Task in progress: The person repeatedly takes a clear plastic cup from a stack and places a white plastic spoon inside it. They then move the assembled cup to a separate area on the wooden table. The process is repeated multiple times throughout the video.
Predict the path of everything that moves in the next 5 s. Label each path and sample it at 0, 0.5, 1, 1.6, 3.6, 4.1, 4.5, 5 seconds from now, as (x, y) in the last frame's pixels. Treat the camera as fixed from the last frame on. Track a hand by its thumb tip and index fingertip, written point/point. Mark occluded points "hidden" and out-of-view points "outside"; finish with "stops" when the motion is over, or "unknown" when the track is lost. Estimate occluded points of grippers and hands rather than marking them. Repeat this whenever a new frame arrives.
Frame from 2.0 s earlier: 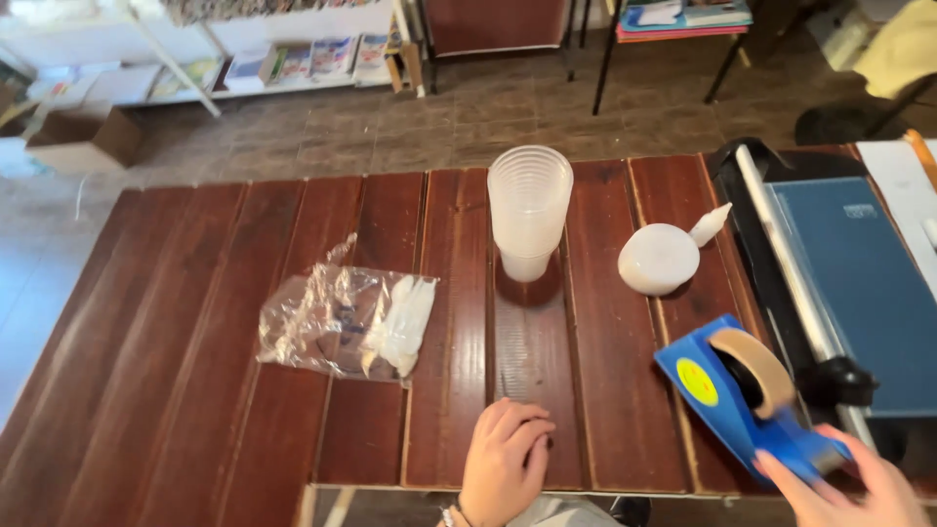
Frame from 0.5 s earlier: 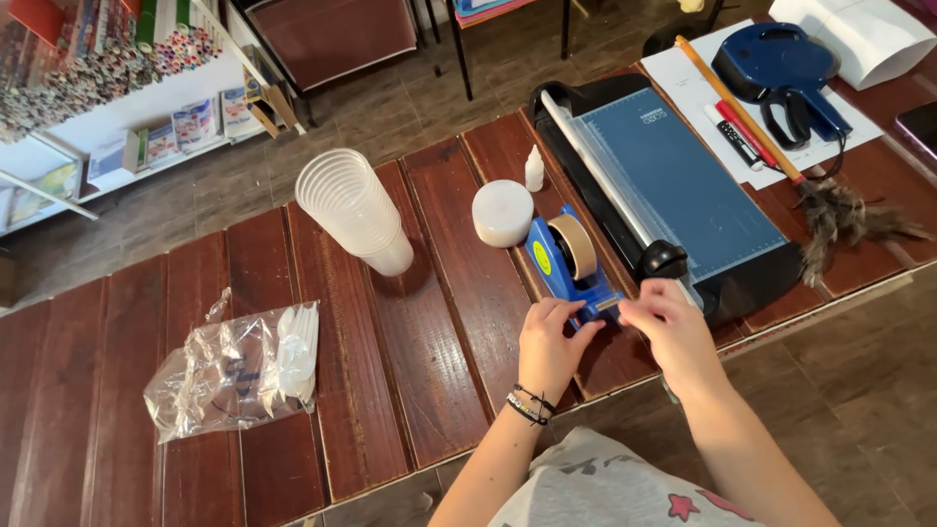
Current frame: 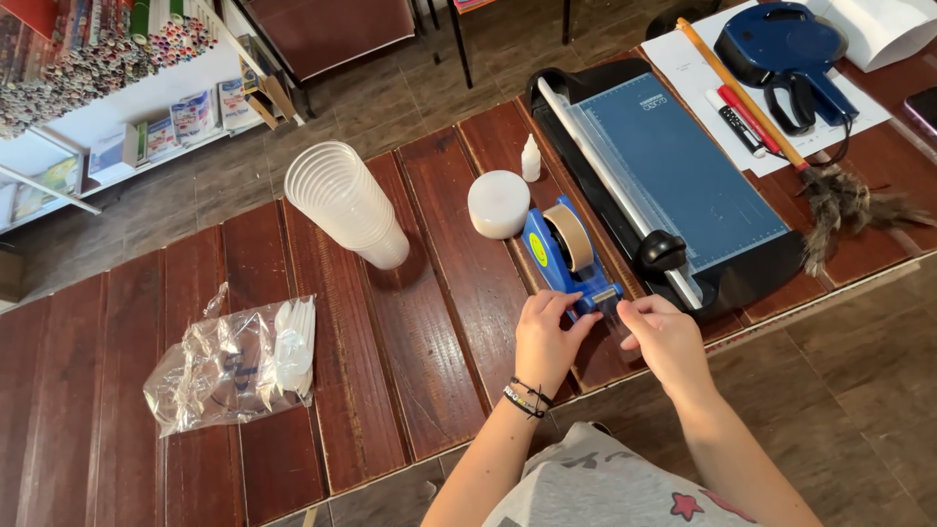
clear plastic bag of spoons: (234, 366) (234, 366) (234, 366) (234, 366) (268, 389) (307, 384) (332, 349) (320, 343)
strip of clear tape: (612, 312) (622, 324) (618, 320) hidden hidden (670, 339) (571, 347) (391, 361)
left hand: (598, 316)/(577, 298) (598, 316)/(578, 299) (595, 320)/(580, 285) (593, 327)/(605, 302) (252, 410)/(263, 394) (272, 427)/(302, 392) (331, 391)/(326, 385) (293, 349)/(293, 342)

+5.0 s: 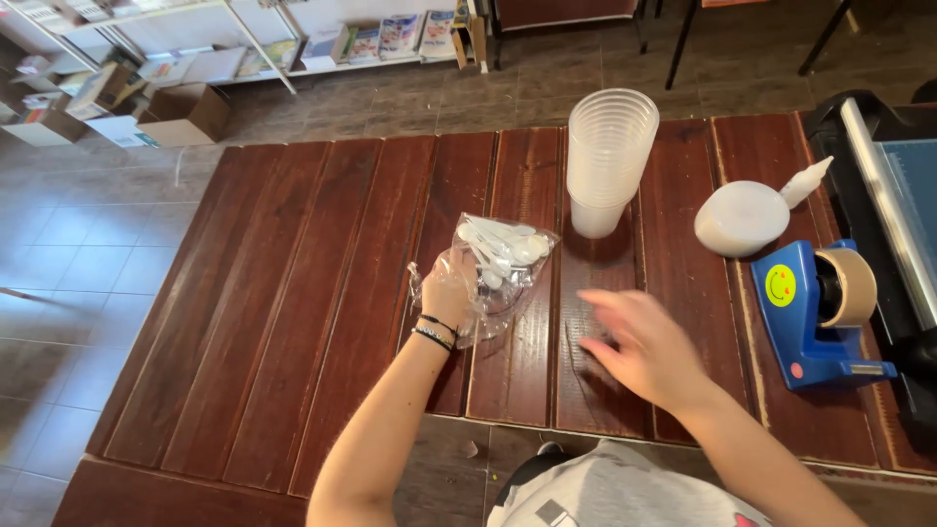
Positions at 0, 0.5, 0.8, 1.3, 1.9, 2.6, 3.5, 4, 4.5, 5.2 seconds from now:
clear plastic bag of spoons: (490, 275) (442, 288) (438, 287) (446, 278) stops
white plastic spoon: hidden (423, 335) (371, 369) (602, 383) (640, 376) (657, 380) (660, 380) (687, 384) (810, 414) (826, 396)
clear plastic cup: hidden hidden hidden hidden hidden hidden hidden hidden (608, 133) (620, 51)
strip of clear tape: (583, 322) hidden hidden hidden (713, 413) (691, 434) (664, 419) (667, 416) (765, 435) (775, 417)
left hand: (465, 270)/(467, 264) (394, 344)/(401, 337) (349, 385)/(348, 380) (580, 371)/(565, 346) (640, 358)/(620, 317) (661, 362)/(647, 323) (657, 355)/(646, 326) (701, 374)/(698, 338) (636, 158)/(641, 80) (632, 84)/(623, 16)
right hand: (580, 346)/(583, 297) (492, 279)/(467, 250) (515, 278)/(481, 239) (622, 420)/(639, 325) (742, 391)/(714, 388) (688, 420)/(701, 416) (669, 409)/(691, 400) (676, 419)/(681, 397) (771, 419)/(775, 421) (786, 404)/(788, 405)

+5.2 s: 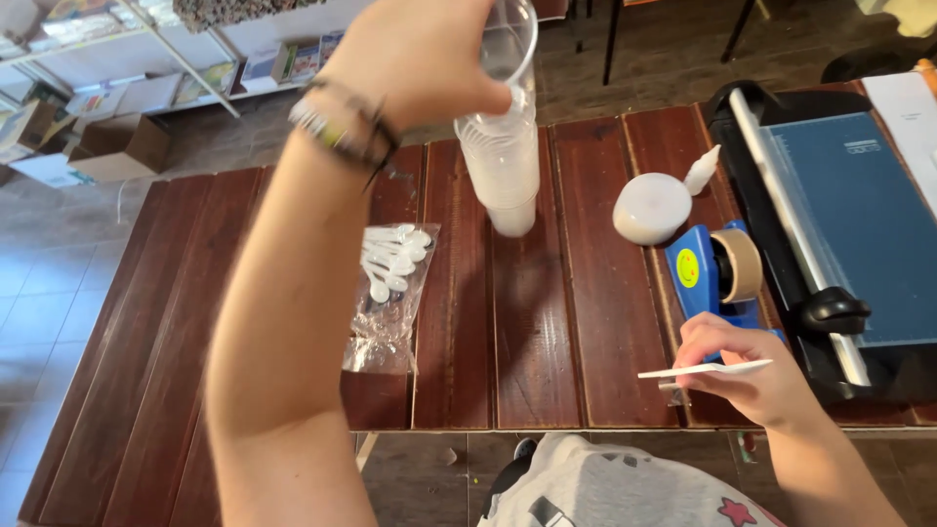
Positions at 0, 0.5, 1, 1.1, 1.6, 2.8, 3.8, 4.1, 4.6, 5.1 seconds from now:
white plastic spoon: (706, 369) (596, 366) (577, 339) (577, 338) (551, 356) (557, 347) (615, 190) stops
clear plastic cup: (498, 66) (529, 323) (537, 325) (537, 323) (532, 322) (543, 327) (585, 198) stops
strip of clear tape: (674, 392) (575, 388) hidden hidden hidden hidden hidden hidden hidden hidden
strip of clear tape: hidden hidden hidden hidden hidden hidden hidden hidden (763, 364) (751, 384)
left hand: (498, 99)/(482, 37) (496, 351)/(554, 319) (567, 356)/(556, 298) (568, 353)/(556, 299) (553, 347)/(552, 298) (542, 357)/(561, 295) (705, 321)/(696, 315) (727, 363)/(717, 335) (729, 359)/(717, 333) (728, 358)/(732, 310)
right hand: (681, 380)/(684, 380) (573, 381)/(580, 369) (553, 351)/(556, 344) (551, 350)/(557, 343) (586, 371)/(587, 370) (543, 375)/(561, 299) (771, 365)/(780, 334) (737, 316)/(740, 334) (763, 360)/(764, 386) (743, 356)/(740, 398)

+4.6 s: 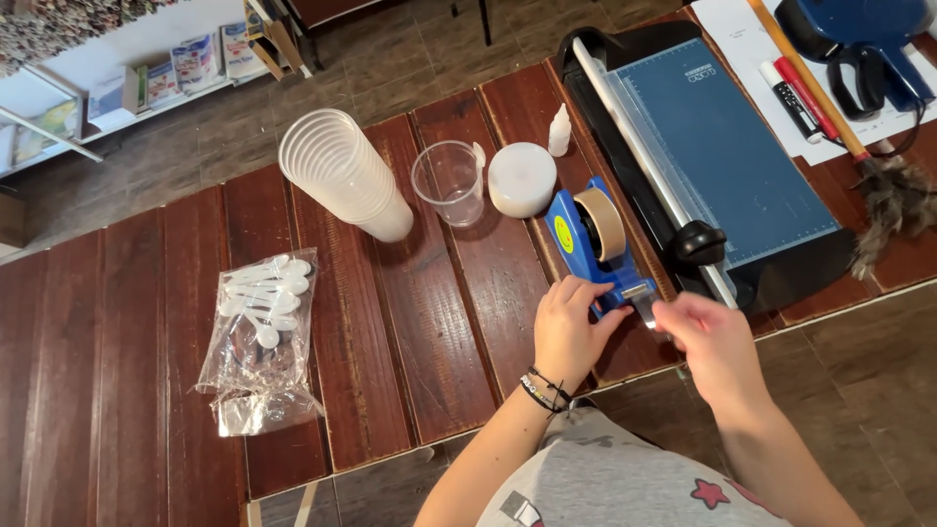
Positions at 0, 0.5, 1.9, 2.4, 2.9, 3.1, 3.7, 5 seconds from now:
clear plastic bag of spoons: (262, 341) (262, 341) (266, 346) (282, 329) (276, 340) (261, 372) stops
white plastic spoon: hidden hidden hidden hidden hidden (255, 439) (404, 416) (476, 390)
strip of clear tape: (649, 313) (649, 329) hidden hidden hidden (626, 367) (505, 488) (498, 423)
left hand: (624, 312)/(608, 290) (622, 312)/(611, 268) (236, 412)/(240, 395) (262, 357)/(277, 333) (251, 391)/(271, 369) (247, 421)/(253, 400) (399, 415)/(374, 384) (476, 399)/(460, 361)

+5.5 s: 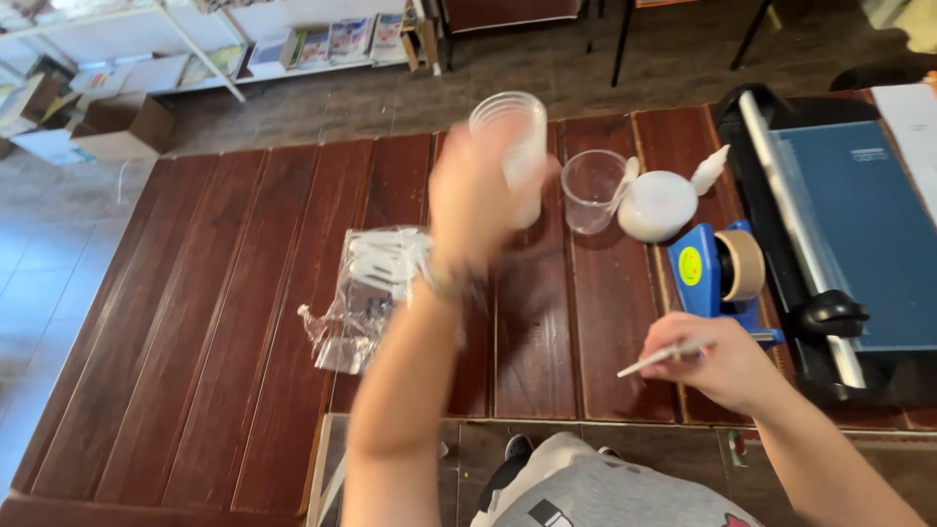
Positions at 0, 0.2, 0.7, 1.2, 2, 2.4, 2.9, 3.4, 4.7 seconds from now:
white plastic spoon: (666, 356) (714, 380) (753, 394) (604, 379) (576, 362) (562, 354) (559, 343) (557, 333) (639, 268)
clear plastic cup: hidden (508, 128) (500, 66) (531, 332) (548, 330) (543, 329) (548, 330) (543, 324) (622, 241)
strip of clear tape: (650, 404) (682, 405) (706, 399) (581, 387) hidden hidden hidden hidden hidden
left hand: (560, 178)/(538, 129) (533, 145)/(513, 79) (523, 92)/(501, 21) (496, 360)/(556, 325) (573, 361)/(569, 306) (567, 354)/(568, 306) (566, 347)/(565, 304) (564, 338)/(564, 281) (727, 361)/(722, 332)
right hand: (642, 375)/(645, 367) (686, 391)/(688, 389) (715, 398)/(716, 390) (586, 373)/(592, 373) (557, 354)/(562, 350) (573, 386)/(572, 379) (547, 359)/(570, 361) (525, 366)/(547, 305) (748, 301)/(748, 317)

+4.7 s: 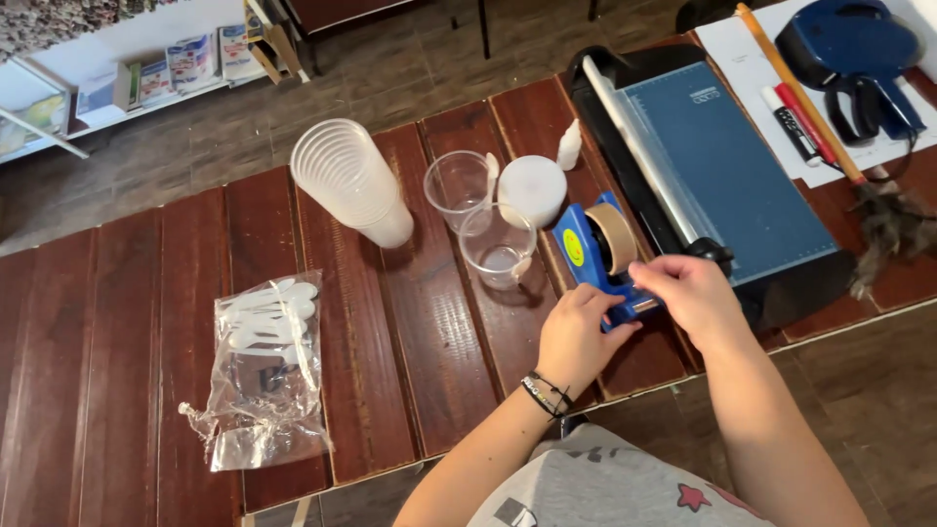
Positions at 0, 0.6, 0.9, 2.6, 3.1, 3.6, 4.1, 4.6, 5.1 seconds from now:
clear plastic bag of spoons: (266, 370) (266, 370) (266, 370) (287, 355) (296, 341) (270, 400) stops
white plastic spoon: hidden hidden hidden hidden hidden (245, 433) (428, 390) (501, 359) (499, 354)
strip of clear tape: hidden (665, 340) (666, 338) hidden hidden (651, 373) (580, 388) (507, 404) (503, 392)
left hand: (631, 330)/(620, 303) (633, 326)/(621, 302) (635, 324)/(621, 302) (263, 419)/(274, 361) (276, 375)/(285, 354) (214, 475)/(217, 450) (425, 437)/(439, 428) (497, 414)/(509, 411) (494, 415)/(508, 407)
right hand: (632, 271)/(637, 284) (670, 335)/(676, 362) (666, 332)/(686, 372) unknown

